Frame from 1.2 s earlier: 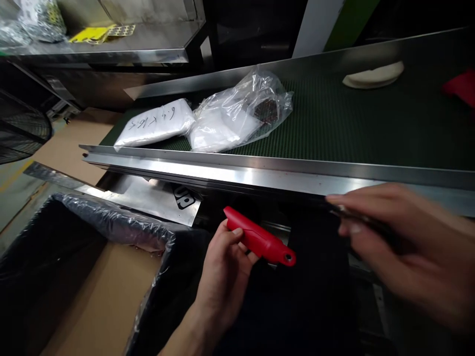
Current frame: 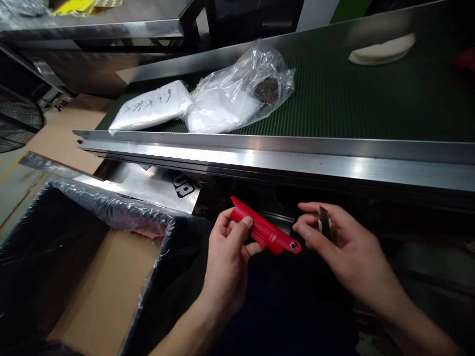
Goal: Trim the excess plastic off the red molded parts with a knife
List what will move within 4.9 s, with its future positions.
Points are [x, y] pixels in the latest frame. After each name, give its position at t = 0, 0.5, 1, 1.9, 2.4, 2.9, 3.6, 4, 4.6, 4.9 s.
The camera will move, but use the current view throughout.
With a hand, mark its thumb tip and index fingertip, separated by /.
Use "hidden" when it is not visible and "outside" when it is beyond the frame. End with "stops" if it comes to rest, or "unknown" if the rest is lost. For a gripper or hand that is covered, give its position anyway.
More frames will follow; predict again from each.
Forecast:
red molded plastic part: [264, 230] [262, 238] [248, 257] [262, 277] [263, 277] [261, 268] [253, 247] [249, 232] [270, 246] [272, 245]
trimming knife with pale handle: [324, 223] [321, 226] [305, 231] [310, 228] [314, 229] [321, 243] [322, 267] [329, 269] [331, 233] [332, 235]
left hand: [251, 215]/[248, 216] [246, 222]/[242, 220] [246, 217]/[252, 216] [254, 235]/[269, 234] [254, 233]/[271, 239] [254, 225]/[267, 228] [248, 205]/[259, 209] [240, 192]/[251, 199] [304, 246]/[278, 237] [306, 247]/[279, 237]
right hand: [299, 229]/[299, 210] [301, 225]/[302, 210] [295, 233]/[281, 210] [303, 243]/[282, 225] [305, 246]/[283, 228] [302, 258]/[279, 244] [300, 283]/[272, 273] [325, 281]/[295, 273] [329, 246]/[303, 227] [332, 246]/[308, 228]

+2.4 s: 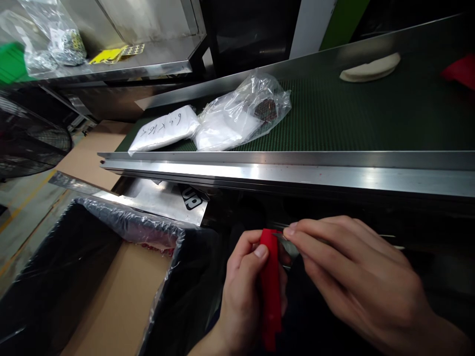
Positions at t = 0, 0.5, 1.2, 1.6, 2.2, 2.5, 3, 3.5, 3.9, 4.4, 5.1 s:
red molded plastic part: [271, 287] [267, 277] [259, 257] [254, 242] [277, 255] [278, 254] [283, 252] [301, 272] [292, 275] [300, 287] [307, 269]
trimming knife with pale handle: [323, 239] [330, 255] [331, 282] [339, 284] [350, 243] [352, 245] [355, 246] [376, 224] [357, 246] [380, 245] [382, 265]
left hand: [260, 243]/[277, 249] [259, 235]/[272, 238] [254, 216]/[263, 219] [246, 204]/[256, 211] [305, 254]/[283, 246] [308, 254]/[285, 246] [314, 253]/[289, 247] [330, 275]/[305, 263] [295, 261]/[306, 254] [297, 270]/[322, 268] [324, 279]/[315, 270]
right hand: [310, 255]/[287, 237] [308, 267]/[284, 253] [307, 293]/[279, 282] [333, 292]/[302, 282] [332, 254]/[305, 236] [336, 255]/[309, 237] [341, 259]/[315, 242] [352, 239]/[332, 219] [348, 263]/[321, 247] [356, 246]/[337, 230] [328, 246]/[327, 269]

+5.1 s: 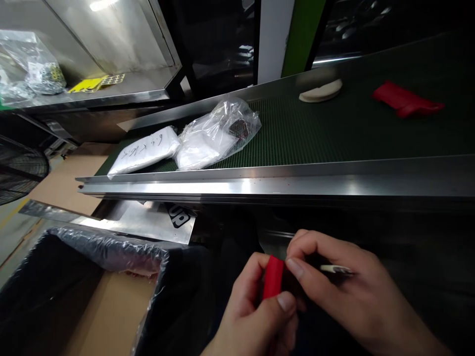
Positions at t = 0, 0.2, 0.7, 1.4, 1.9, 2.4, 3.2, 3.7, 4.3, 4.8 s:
red molded plastic part: [273, 282] [266, 280] [266, 301] [273, 310] [277, 313] [278, 321] [307, 105] [291, 129] stops
red molded plastic part: [406, 101] [406, 101] [406, 101] [406, 101] [406, 101] [406, 101] [402, 89] [322, 224] [274, 313] [270, 315]
trimming knife with pale handle: [332, 269] [355, 249] [327, 245] [332, 253] [340, 253] [414, 188] outside outside [317, 253] [316, 255]
left hand: [289, 289]/[286, 280] [280, 273]/[281, 271] [262, 259]/[284, 266] [266, 258]/[297, 278] [270, 260]/[314, 310] [270, 267]/[294, 280] [313, 116]/[309, 101] [317, 176]/[298, 168] [270, 267]/[280, 263] [267, 269]/[278, 268]
right hand: [290, 257]/[292, 279] [314, 234]/[319, 260] [315, 266]/[288, 254] [320, 271]/[294, 259] [327, 275]/[299, 259] unknown

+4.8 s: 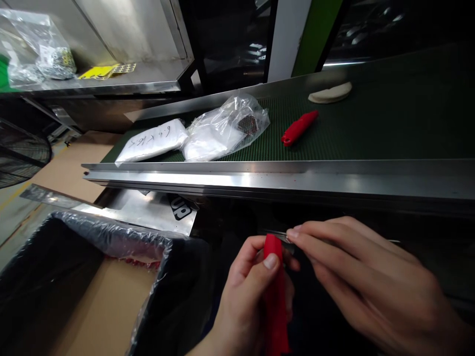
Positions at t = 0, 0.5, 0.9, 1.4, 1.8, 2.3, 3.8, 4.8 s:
red molded plastic part: [275, 295] [278, 294] [276, 295] [269, 288] [265, 272] [269, 273] [289, 284] [289, 289]
trimming knife with pale handle: [323, 240] [325, 241] [327, 254] [329, 278] [334, 304] [348, 264] [349, 250] [345, 255]
left hand: [275, 253]/[284, 254] [277, 254]/[285, 252] [265, 247]/[285, 258] [262, 237]/[278, 247] [260, 223]/[272, 229] [275, 230]/[277, 234] [310, 271]/[296, 261] [301, 300]/[304, 289]
right hand: [312, 264]/[288, 240] [322, 260]/[294, 242] [321, 262]/[292, 245] [319, 284]/[286, 272] [324, 320]/[289, 305] [351, 275]/[330, 258] [336, 259]/[310, 240] [336, 262]/[313, 243]

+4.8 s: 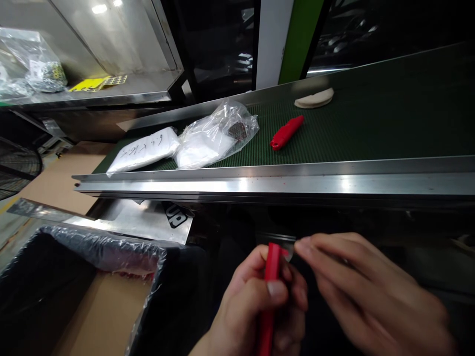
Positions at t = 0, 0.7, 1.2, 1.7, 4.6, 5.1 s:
red molded plastic part: [270, 295] [269, 320] [260, 329] [255, 332] [269, 226] [268, 230]
trimming knife with pale handle: [330, 256] [340, 245] [353, 243] [347, 246] [347, 286] [319, 282]
left hand: [288, 305]/[292, 293] [268, 273]/[309, 317] [263, 279]/[301, 313] [261, 276]/[314, 318] [260, 184]/[281, 177] [254, 192]/[276, 185]
right hand: [323, 264]/[299, 247] [330, 272]/[297, 266] [326, 279]/[299, 276] [341, 261]/[313, 246] [361, 299]/[323, 277] [321, 292]/[289, 277]

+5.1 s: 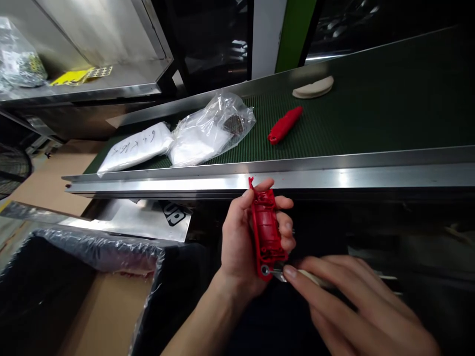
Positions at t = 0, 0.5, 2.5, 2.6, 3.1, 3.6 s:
red molded plastic part: [266, 230] [257, 230] [188, 235] [203, 239] [248, 243] hidden
trimming knife with pale handle: [319, 280] [312, 282] [335, 129] stops
small clear plastic bag: hidden hidden [212, 210] [228, 237] [265, 244] [268, 250]
left hand: [252, 191]/[275, 182] [243, 193]/[266, 185] [209, 225]/[202, 221] [224, 228]/[214, 225] [256, 245]/[247, 224] [248, 236]/[252, 238]
right hand: [322, 291]/[290, 278] [306, 295]/[272, 282] [211, 197]/[223, 216] [229, 220]/[236, 240] [271, 235]/[266, 226] unknown

